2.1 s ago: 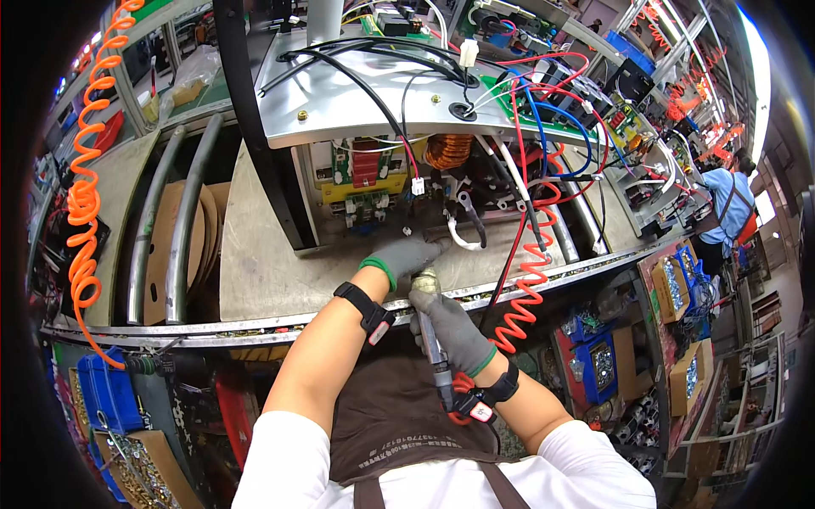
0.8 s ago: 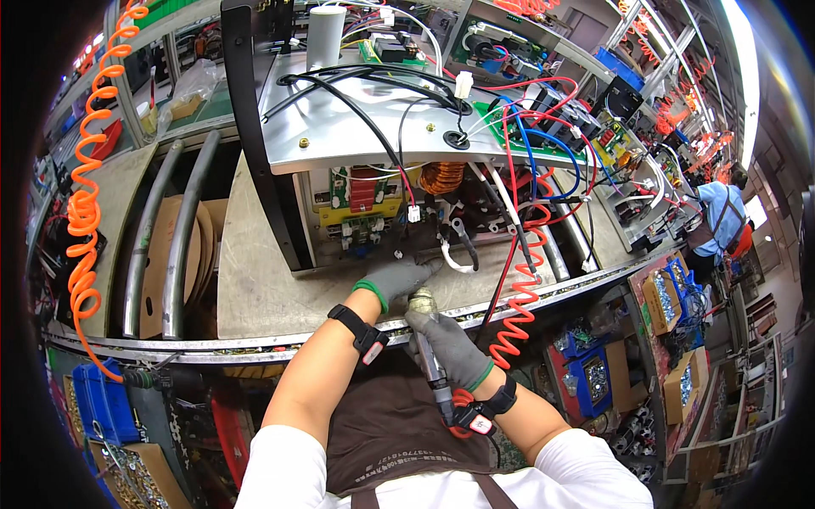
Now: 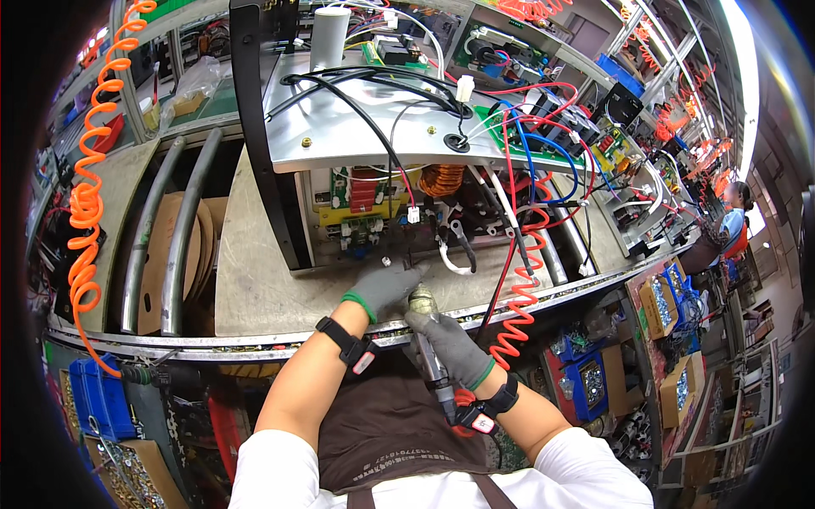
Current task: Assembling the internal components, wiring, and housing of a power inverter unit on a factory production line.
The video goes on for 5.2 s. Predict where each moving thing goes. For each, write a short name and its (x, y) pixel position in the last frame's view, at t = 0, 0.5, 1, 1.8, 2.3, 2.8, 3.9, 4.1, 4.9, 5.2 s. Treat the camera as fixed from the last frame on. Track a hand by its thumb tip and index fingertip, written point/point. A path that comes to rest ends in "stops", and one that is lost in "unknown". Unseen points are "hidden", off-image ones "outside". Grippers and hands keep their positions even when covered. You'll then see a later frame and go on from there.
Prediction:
pneumatic screwdriver: (428, 342) (419, 344) (409, 350) (411, 349) (411, 346) (410, 344) (411, 353) (440, 367) (483, 385) (485, 390)
left hand: (430, 269)/(410, 274) (387, 270)/(379, 276) (379, 290)/(369, 293) (386, 293)/(376, 294) (389, 290)/(377, 292) (389, 287)/(374, 296) (376, 272)/(370, 251) (385, 249)/(382, 243) (398, 257)/(394, 245) (412, 245)/(411, 249)
right hand: (410, 314)/(415, 335) (399, 316)/(404, 331) (388, 339)/(390, 336) (393, 332)/(395, 334) (391, 326)/(396, 333) (392, 324)/(395, 332) (399, 334)/(397, 346) (427, 352)/(423, 350) (474, 382)/(473, 373) (476, 383)/(474, 376)

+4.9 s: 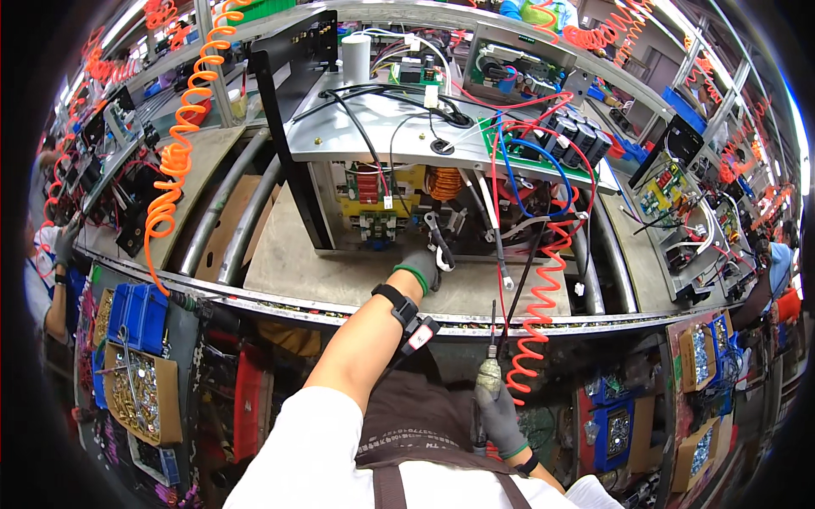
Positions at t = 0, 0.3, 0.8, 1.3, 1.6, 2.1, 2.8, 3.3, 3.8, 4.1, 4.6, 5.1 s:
pneumatic screwdriver: (485, 397) (485, 401) (482, 401) (457, 436) (460, 443) (465, 445) (602, 414) (710, 341) hidden hidden hidden hidden
beige pallet board: (299, 274) (299, 274) (299, 274) (299, 274) (299, 274) (299, 274) (299, 274) (299, 274) (299, 274) (299, 274) (299, 274) (415, 286)
left hand: (439, 265)/(440, 254) (449, 253)/(450, 258) (455, 264)/(460, 273) (435, 261)/(435, 266) (423, 250)/(426, 256) (410, 224)/(413, 234) (401, 266)/(401, 252) (466, 298)/(480, 302) (427, 300)/(421, 290) (444, 252)/(456, 233) (421, 256)/(422, 239) (289, 149)/(252, 153)
right hand: (476, 390)/(480, 383) (477, 391)/(479, 386) (473, 391)/(472, 390) (449, 431)/(456, 421) (455, 442)/(459, 428) (453, 449)/(464, 429) (596, 427)/(600, 401) (706, 370)/(705, 358) (674, 323)/(671, 319) (625, 276)/(620, 263) (610, 173)/(594, 174) (587, 191)/(574, 169)

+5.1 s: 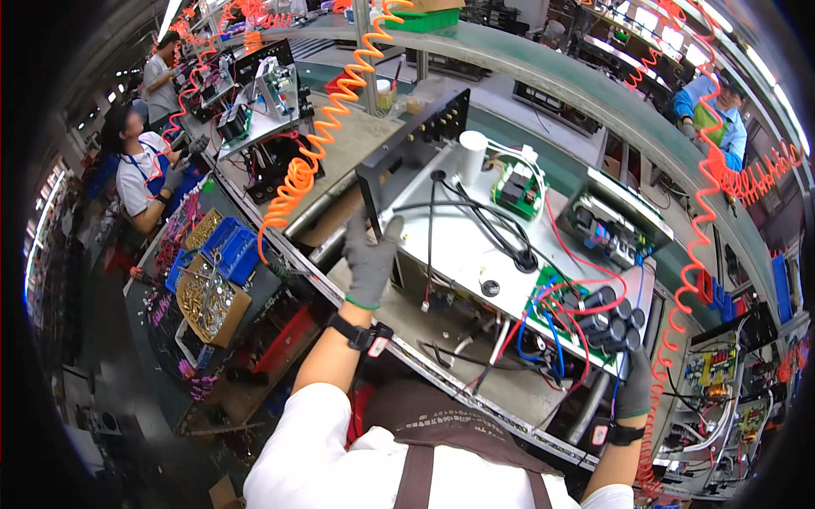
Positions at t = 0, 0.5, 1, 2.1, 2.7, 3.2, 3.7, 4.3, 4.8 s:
inverter unit with silver top plate and capacitors: (507, 274) (495, 228) (428, 196) (438, 181) stops
open inverter unit with heat sinks and white cables: (707, 394) (707, 394) (707, 394) (707, 394) (707, 394) (707, 394) (707, 394) (707, 394) (698, 410)
beige pallet board: (452, 350) (442, 313) (386, 285) (392, 297) (402, 296) stops
left hand: (401, 218)/(371, 200) (395, 146)/(394, 151) (309, 139)/(294, 126) (357, 287)/(346, 282) (397, 262)/(400, 259) (400, 296)/(381, 286) (498, 347)/(496, 331) (603, 462)/(601, 454) (644, 481)/(659, 468)
right hand: (621, 360)/(623, 336) (611, 330)/(602, 318) (543, 262)/(541, 249) (566, 249)/(562, 254) (548, 175)/(549, 172) (539, 238)/(548, 230) (631, 499)/(637, 499) outside outside

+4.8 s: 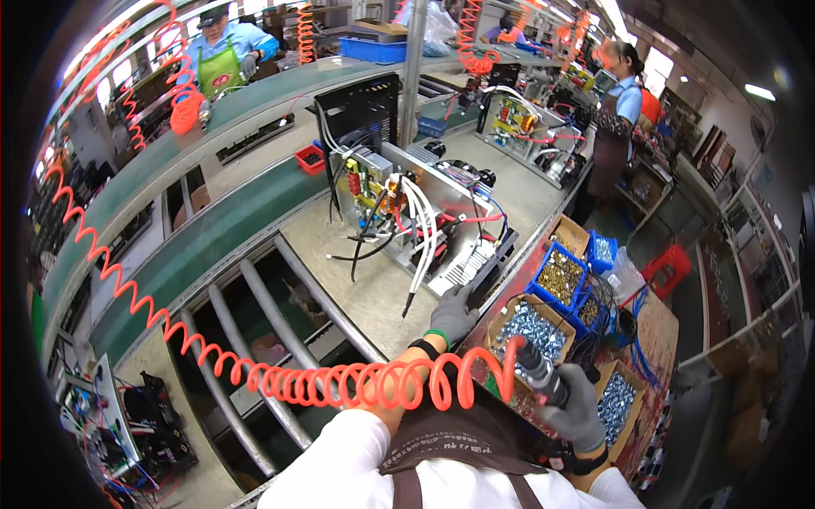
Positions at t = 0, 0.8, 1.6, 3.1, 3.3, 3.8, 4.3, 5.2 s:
pneumatic screwdriver: (550, 382) (484, 395) (187, 460) (338, 220) (351, 107) (395, 124) (309, 248) (296, 249)
open inverter unit with heat sinks and white cables: (420, 216) (378, 242) (251, 305) (245, 332) (252, 338) (257, 337) (256, 345) (268, 328)
beige pallet board: (369, 286) (321, 330) (249, 430) (342, 338) (339, 330) (334, 314) (339, 320) (344, 356)
left hand: (475, 313)/(470, 285) (433, 348)/(420, 337) (322, 436)/(307, 427) (296, 458)/(280, 446) (297, 461)/(283, 450) (298, 461)/(280, 450) (297, 463)/(275, 451) (300, 458)/(274, 443)
right hand: (538, 404)/(553, 378) (492, 416)/(484, 377) (252, 484)/(204, 450) (336, 211)/(333, 208) (360, 85)/(354, 96) (413, 92)/(399, 88) (307, 252)/(310, 251) (186, 243)/(186, 242)

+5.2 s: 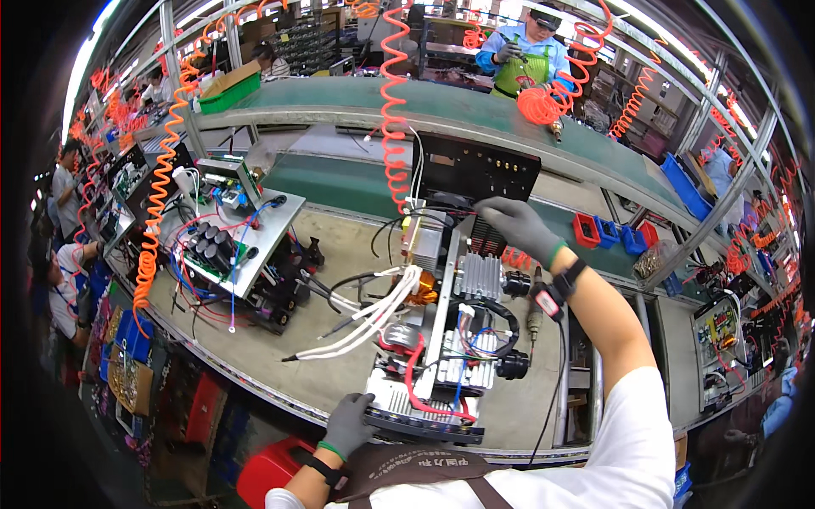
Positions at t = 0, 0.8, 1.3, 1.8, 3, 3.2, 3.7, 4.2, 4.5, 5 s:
thin black wire with white connector: (378, 235) (411, 227) (431, 222) (497, 185) (542, 211) (548, 213) (522, 240) (529, 242) (506, 242) (503, 263)
left hand: (376, 427)/(371, 398) (379, 258)/(387, 220) (407, 217)/(417, 204) (415, 227)/(421, 221) (379, 290)/(376, 287) (372, 252)/(369, 230) (374, 260)/(370, 234) (427, 220)/(413, 202) (420, 227)/(410, 200) (421, 241)/(411, 211)
right hand: (487, 214)/(481, 210) (390, 247)/(387, 242) (445, 231)/(446, 223) (512, 192)/(511, 189) (578, 219)/(574, 217) (574, 220)/(572, 218) (530, 281)/(522, 297) (538, 241)/(536, 230) (510, 245)/(508, 237) (501, 306)/(505, 280)

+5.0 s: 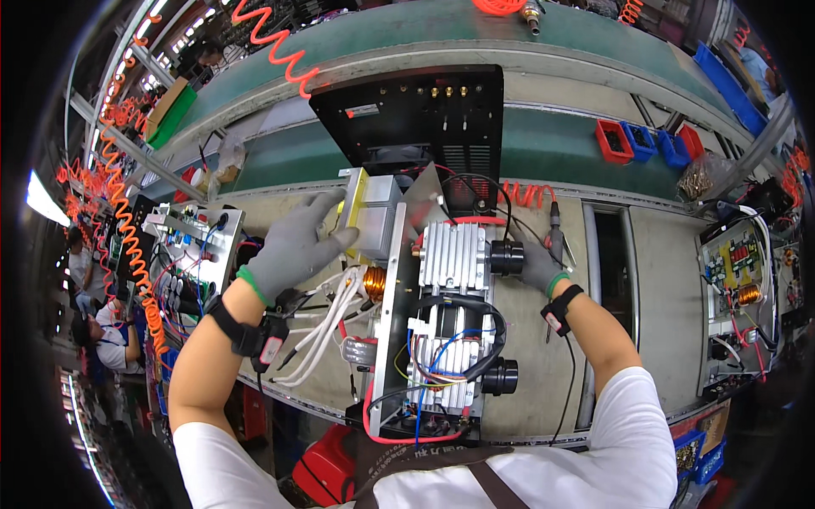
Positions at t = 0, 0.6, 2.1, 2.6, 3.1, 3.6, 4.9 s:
thin black wire with white connector: (506, 204) (539, 236) (533, 289) stops
black-sleeved multicolor wire harness: (493, 316) (494, 316) (494, 217) (500, 246) hidden hidden hidden
short black lead wire: (397, 391) (397, 391) (397, 391) (397, 391) (397, 391) (410, 402) (429, 439)
left hand: (351, 237)/(338, 195) (438, 396)/(453, 357) (439, 245)/(429, 213) (423, 242)/(417, 221) (406, 359)/(411, 323) (386, 418)/(391, 404) (409, 432)/(412, 417)
right hand: (509, 260)/(510, 226) (572, 273)/(568, 263) (582, 224)/(570, 211) (508, 238)/(501, 230) (476, 353)/(457, 331) (449, 405)/(435, 395) (463, 464)/(465, 454)

